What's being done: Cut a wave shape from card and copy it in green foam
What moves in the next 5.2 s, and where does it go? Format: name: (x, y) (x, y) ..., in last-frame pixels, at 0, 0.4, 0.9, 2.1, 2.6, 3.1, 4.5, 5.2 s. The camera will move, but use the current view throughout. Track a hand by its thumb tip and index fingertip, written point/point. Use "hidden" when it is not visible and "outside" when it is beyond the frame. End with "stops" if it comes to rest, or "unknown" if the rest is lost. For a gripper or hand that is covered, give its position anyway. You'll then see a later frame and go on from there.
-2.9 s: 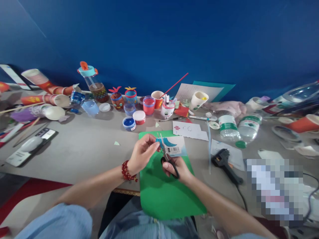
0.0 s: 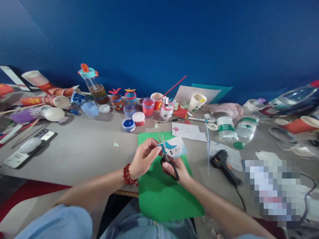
black-handled scissors: (166, 159) (166, 158) (166, 159) (165, 161) (185, 145) (183, 149) (169, 157) (169, 157)
blue and white printed card: (172, 147) (173, 146) (173, 146) (165, 137) (157, 136) (162, 144) (157, 139) (158, 139)
left hand: (160, 146)/(158, 151) (161, 147)/(159, 151) (162, 147)/(160, 151) (152, 138)/(151, 141) (144, 133)/(143, 135) (164, 149)/(163, 144) (157, 142)/(156, 144) (155, 142)/(154, 146)
right hand: (163, 164)/(158, 157) (163, 164)/(158, 158) (163, 163)/(160, 163) (163, 170)/(163, 170) (181, 148)/(173, 154) (171, 150)/(175, 155) (167, 164)/(172, 169) (165, 165)/(175, 169)

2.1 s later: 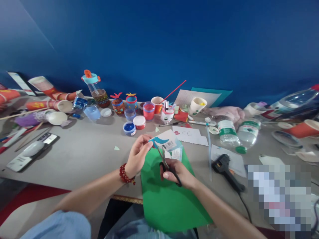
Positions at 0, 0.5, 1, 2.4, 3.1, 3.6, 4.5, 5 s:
black-handled scissors: (165, 165) (185, 150) (184, 153) (170, 162) (170, 161) (169, 162) (169, 162) (168, 159)
blue and white printed card: (165, 141) (157, 140) (162, 148) (158, 143) (158, 143) (159, 144) stops
left hand: (152, 142)/(151, 145) (144, 137)/(143, 139) (164, 154)/(163, 148) (157, 146)/(157, 148) (156, 146)/(154, 150) (158, 148)/(156, 152) (160, 149)/(157, 153) (161, 147)/(157, 151)
right hand: (163, 175)/(164, 175) (182, 153)/(174, 158) (171, 154)/(176, 160) (167, 168)/(173, 174) (165, 169)/(175, 174) (166, 169)/(175, 173) (165, 169)/(173, 173) (164, 163)/(172, 169)

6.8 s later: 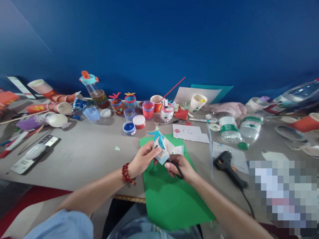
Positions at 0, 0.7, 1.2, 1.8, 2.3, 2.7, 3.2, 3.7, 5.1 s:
blue and white printed card: (161, 146) (162, 147) (162, 147) (162, 152) (162, 151) (161, 152) (163, 153) (163, 154) (164, 157)
left hand: (162, 148)/(159, 152) (162, 149)/(160, 153) (161, 148)/(161, 150) (160, 149)/(160, 149) (160, 149)/(160, 150) (160, 149)/(159, 152) (161, 150)/(162, 153) (162, 151)/(163, 153) (163, 153)/(163, 158)
right hand: (165, 164)/(170, 170) (165, 165)/(165, 170) (164, 165)/(166, 170) (164, 170)/(164, 174) (163, 167)/(162, 172) (162, 167)/(160, 171) (161, 168)/(161, 171) (162, 168)/(163, 171) (161, 173)/(161, 172)

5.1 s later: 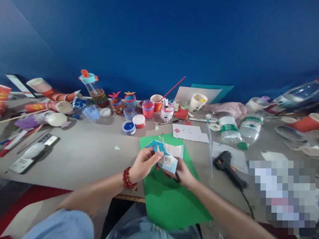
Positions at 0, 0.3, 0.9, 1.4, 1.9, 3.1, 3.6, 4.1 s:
black-handled scissors: (168, 163) (169, 163) (169, 162) (168, 162) (168, 162) (176, 155) (188, 153) (184, 153)
blue and white printed card: (164, 157) (165, 157) (165, 156) (166, 158) (167, 158) (165, 153) (166, 151) (165, 146)
left hand: (163, 152)/(163, 158) (164, 153)/(163, 158) (161, 155)/(164, 150) (159, 147)/(156, 150) (160, 147)/(156, 151) (157, 144)/(155, 147) (156, 145)/(156, 146) (165, 156)/(165, 149)
right hand: (160, 172)/(160, 171) (161, 172)/(163, 172) (164, 171)/(167, 171) (164, 169)/(167, 172) (163, 168)/(166, 171) (169, 160)/(170, 162) (176, 155)/(177, 154) (172, 157)/(174, 163)

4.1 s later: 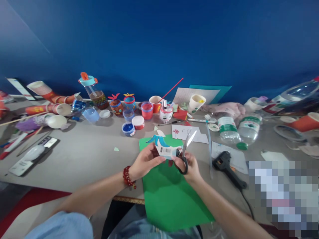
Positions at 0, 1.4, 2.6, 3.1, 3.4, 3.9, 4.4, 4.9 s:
black-handled scissors: (182, 153) (168, 163) stops
left hand: (164, 157)/(164, 150) (157, 149)/(155, 151) (159, 152)/(155, 153) stops
right hand: (170, 158)/(173, 164) (164, 170)/(169, 174) (162, 171)/(168, 173) (162, 171)/(169, 172) (163, 169)/(172, 171) stops

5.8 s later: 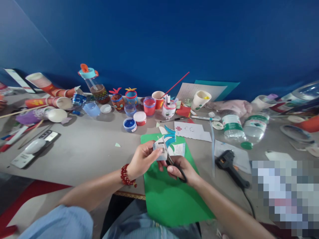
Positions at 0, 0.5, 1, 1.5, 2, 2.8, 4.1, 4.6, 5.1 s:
blue and white printed card: (163, 145) (163, 145) (163, 146) (164, 146) (164, 146) (164, 148) (165, 149) (164, 149) (166, 152)

